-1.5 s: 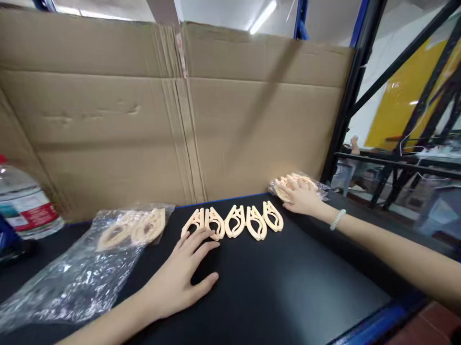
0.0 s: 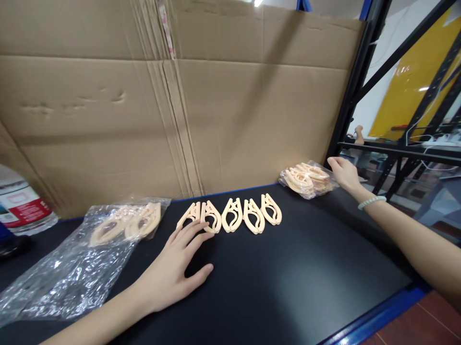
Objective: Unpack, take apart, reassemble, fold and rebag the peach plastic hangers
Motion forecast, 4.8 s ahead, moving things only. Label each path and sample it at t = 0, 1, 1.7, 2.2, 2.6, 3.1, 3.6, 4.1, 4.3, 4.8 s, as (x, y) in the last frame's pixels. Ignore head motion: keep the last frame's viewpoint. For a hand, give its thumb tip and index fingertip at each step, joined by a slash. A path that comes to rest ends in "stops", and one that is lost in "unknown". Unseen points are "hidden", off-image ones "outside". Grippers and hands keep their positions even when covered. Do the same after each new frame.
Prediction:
clear plastic bag: (72, 268) (72, 268) (111, 266) (176, 275) (239, 300) (237, 231) (231, 257) (240, 254) (241, 256) (235, 252)
peach folding hanger: (271, 210) (271, 210) (271, 210) (271, 210) (271, 210) (271, 210) (271, 210) (277, 194) (283, 197) (283, 199)
peach folding hanger: (253, 217) (262, 200) stops
peach folding hanger: (210, 218) (229, 205) stops
peach folding hanger: (189, 217) (211, 206) stops
left hand: (208, 261)/(215, 237) (233, 237)/(228, 209) (178, 237)/(173, 216) (200, 239)/(198, 203) (228, 319)/(225, 275) (200, 269)/(211, 257) (212, 265)/(205, 261) (216, 272)/(217, 262) (220, 277)/(218, 265) (210, 271)/(217, 268)
right hand: (323, 159)/(322, 157) (262, 214)/(250, 201) (263, 206)/(259, 205) (267, 200)/(262, 201) (258, 234)/(238, 220) (273, 212)/(277, 214) (255, 255)/(264, 244) (283, 190)/(265, 190) (291, 194)/(274, 195) (288, 206)/(275, 198)

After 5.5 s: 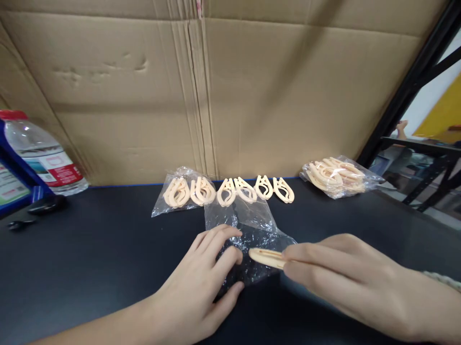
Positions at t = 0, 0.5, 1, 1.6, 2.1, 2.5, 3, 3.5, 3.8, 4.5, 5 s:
clear plastic bag: (243, 240) (245, 242) (228, 243) (242, 262) (252, 262) (253, 268) (250, 274) (242, 272) (235, 261) (250, 278) (251, 278)
peach folding hanger: (269, 258) (266, 250) (252, 224) (257, 237) stops
peach folding hanger: (283, 191) (283, 191) (283, 191) (283, 191) (283, 191) (289, 193) (308, 227) (249, 288) (219, 238) (219, 233) (219, 233)
peach folding hanger: (264, 188) (264, 188) (264, 188) (264, 188) (264, 188) (264, 188) (264, 188) (264, 188) (264, 188) (265, 189) (309, 212)
left hand: (232, 279)/(242, 273) (231, 285)/(258, 228) (234, 293)/(257, 244) (235, 278)/(255, 276) (235, 273)/(248, 271) (235, 274)/(250, 268) (232, 277)/(248, 273) (230, 281)/(246, 277) (230, 275)/(244, 271) (230, 272)/(246, 276) (232, 270)/(246, 273)
right hand: (311, 280)/(291, 285) (288, 300)/(264, 291) (269, 259)/(270, 265) (280, 272)/(266, 265) (287, 205)/(272, 204) (300, 189)/(279, 188) (337, 224)/(322, 222) outside (241, 315)/(227, 285) (277, 188)/(258, 184) (329, 210)/(317, 211)

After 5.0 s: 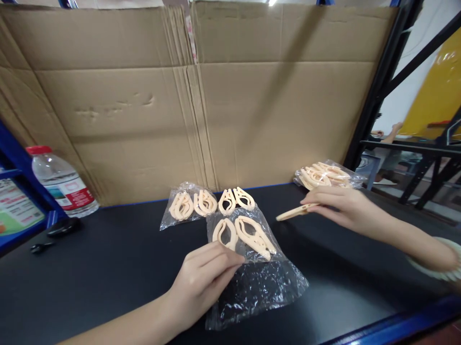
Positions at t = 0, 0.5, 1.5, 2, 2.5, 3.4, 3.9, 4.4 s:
clear plastic bag: (252, 268) (246, 268) (249, 272) (251, 268) (247, 263) (247, 274) (244, 276) (243, 268)
peach folding hanger: (297, 212) (266, 291) (246, 240) stops
peach folding hanger: (244, 198) (244, 198) (246, 200) (277, 206) (258, 301) (217, 235) stops
peach folding hanger: (227, 201) (227, 201) (227, 201) (227, 201) (227, 201) (226, 204) (256, 198) (262, 311)
left hand: (236, 264)/(248, 264) (233, 264)/(244, 264) (235, 267)/(244, 267) (234, 264)/(244, 264) (233, 263)/(243, 262) (232, 263)/(241, 265) (230, 263)/(239, 264) (226, 259)/(232, 259)
right hand: (312, 208)/(304, 210) (280, 337)/(274, 331) (259, 194)/(239, 195) (296, 200)/(289, 202) outside (236, 197)/(220, 198) (269, 194)/(260, 193) outside

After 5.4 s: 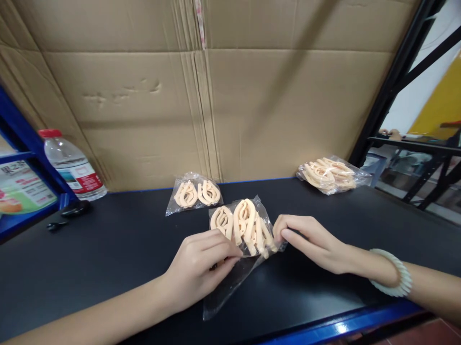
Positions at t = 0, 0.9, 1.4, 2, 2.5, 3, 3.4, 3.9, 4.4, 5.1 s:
clear plastic bag: (241, 247) (247, 252) (249, 230) (250, 231) (250, 232) (255, 231) (256, 228) (305, 242) (316, 240) (315, 234)
left hand: (236, 255)/(245, 259) (244, 254)/(253, 260) (235, 261)/(253, 257) (233, 238)/(232, 239) (227, 235)/(234, 236) (233, 243)/(250, 245) (230, 241)/(253, 243) (326, 308)/(350, 269) (325, 216)/(331, 217) (306, 209)/(307, 212)
right hand: (281, 232)/(282, 248) (296, 267)/(293, 275) (272, 223)/(284, 228) (275, 217)/(284, 224) (278, 226)/(277, 219) (285, 224)/(288, 220) (287, 223)/(290, 224) (329, 213)/(310, 216) (303, 207)/(294, 200) (301, 261)/(302, 216)

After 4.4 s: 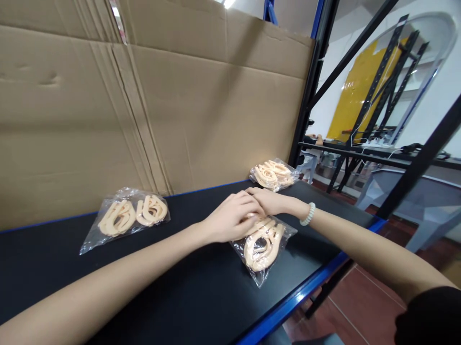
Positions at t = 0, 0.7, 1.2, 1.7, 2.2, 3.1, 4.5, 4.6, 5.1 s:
clear plastic bag: (262, 243) (258, 238) (298, 226) (300, 196) (302, 200) stops
clear plastic hanger packet: (130, 215) (130, 215) (130, 215) (130, 215) (141, 215) (188, 251) (184, 255) (187, 256) (186, 246)
peach folding hanger: hidden hidden hidden hidden hidden hidden (190, 225) (191, 223) (227, 185)
bunch of peach folding hangers: hidden hidden hidden hidden hidden (187, 268) (182, 275) (182, 274) (180, 268)
left hand: (261, 221)/(267, 221) (247, 217)/(251, 219) (303, 252)/(293, 223) (288, 222)/(285, 200) (168, 222)/(163, 208) (181, 270)/(191, 240) (169, 269)/(173, 232) (169, 268)/(173, 231) (166, 263)/(166, 229)
right hand: (251, 212)/(243, 207) (243, 272)/(245, 224) (318, 224)/(295, 210) (317, 203)/(298, 183) (252, 203)/(230, 198) (229, 247)/(226, 269) (200, 235)/(196, 229) (201, 231)/(198, 227) (237, 183)/(235, 178)

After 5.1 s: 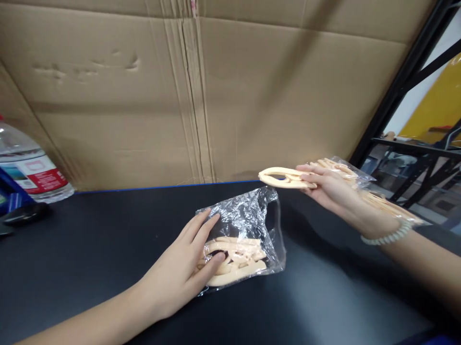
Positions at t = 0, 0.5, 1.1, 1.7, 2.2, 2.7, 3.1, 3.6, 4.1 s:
clear plastic hanger packet: (241, 240) (244, 247) (248, 251) (242, 255) (243, 251) (221, 211) (187, 201) (177, 209) (177, 209)
peach folding hanger: (285, 178) (261, 195) (261, 195) (261, 195) (261, 195) hidden hidden hidden hidden
bunch of peach folding hangers: (234, 262) (237, 266) (238, 268) (239, 264) (253, 246) (282, 190) (271, 199) (248, 227) (252, 192)
left hand: (220, 252)/(219, 216) (221, 255)/(222, 216) (222, 258)/(225, 215) (221, 261)/(228, 217) (218, 255)/(221, 213) (199, 219)/(200, 187) (175, 201)/(180, 181) (217, 256)/(229, 225) (217, 260)/(233, 238)
right hand: (298, 177)/(294, 171) (287, 197)/(275, 192) (255, 272)/(248, 252) (255, 266)/(248, 256) (266, 234)/(262, 226) (303, 184)/(302, 182) (282, 190)/(281, 189) (253, 248)/(247, 207) (254, 205)/(246, 186)

